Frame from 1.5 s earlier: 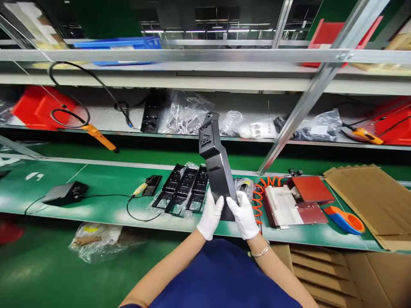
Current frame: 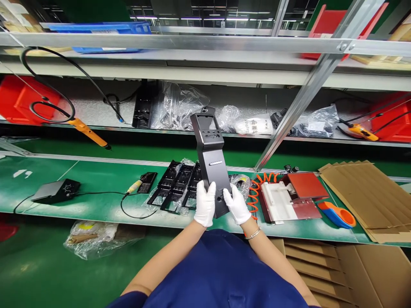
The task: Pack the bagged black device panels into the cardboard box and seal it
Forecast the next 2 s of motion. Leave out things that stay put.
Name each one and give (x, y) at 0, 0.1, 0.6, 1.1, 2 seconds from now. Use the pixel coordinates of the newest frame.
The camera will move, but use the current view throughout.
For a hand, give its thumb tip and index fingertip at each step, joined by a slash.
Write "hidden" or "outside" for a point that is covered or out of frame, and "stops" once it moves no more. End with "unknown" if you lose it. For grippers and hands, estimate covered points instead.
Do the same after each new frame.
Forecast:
left hand: (213, 181)/(211, 182) (209, 179)/(209, 178) (223, 188)/(208, 171) (206, 177)/(211, 176) (228, 188)/(207, 169)

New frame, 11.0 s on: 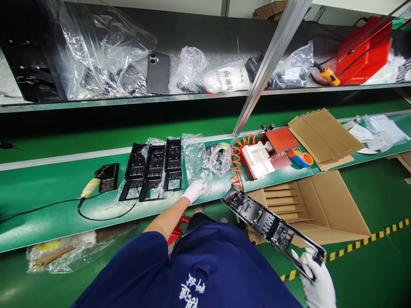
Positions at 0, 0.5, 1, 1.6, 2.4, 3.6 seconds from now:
long black device panel: (271, 228) (255, 217) (259, 218) (270, 223) (269, 221) hidden
clear plastic bag: (195, 163) (195, 164) (196, 165) (197, 169) (199, 172) (212, 186)
right hand: (299, 260)/(308, 260) (284, 232)/(285, 231) (287, 236)/(290, 237) (304, 244)/(308, 245) (300, 242)/(302, 244) unknown

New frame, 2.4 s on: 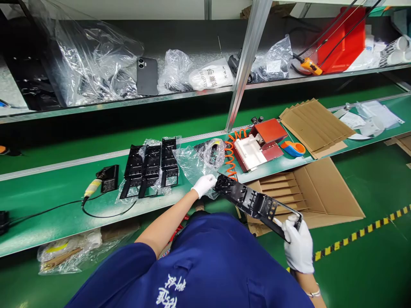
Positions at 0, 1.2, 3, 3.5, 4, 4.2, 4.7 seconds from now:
long black device panel: (257, 204) hidden (233, 174) (221, 192) (199, 184) (191, 158) (194, 138)
clear plastic bag: (192, 166) (201, 174) (226, 167) (217, 192) (199, 186) (191, 160) (193, 137)
left hand: (217, 179)/(212, 183) (221, 178)/(216, 182) (248, 197)/(244, 202) (251, 216)/(246, 222) (184, 166)/(194, 171) (188, 154)/(185, 144) (200, 146)/(193, 139)

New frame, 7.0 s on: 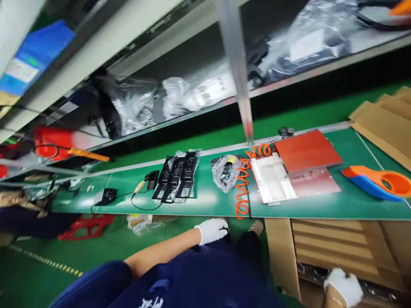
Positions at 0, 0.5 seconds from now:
left hand: (226, 233)/(227, 229) (180, 219)/(185, 217)

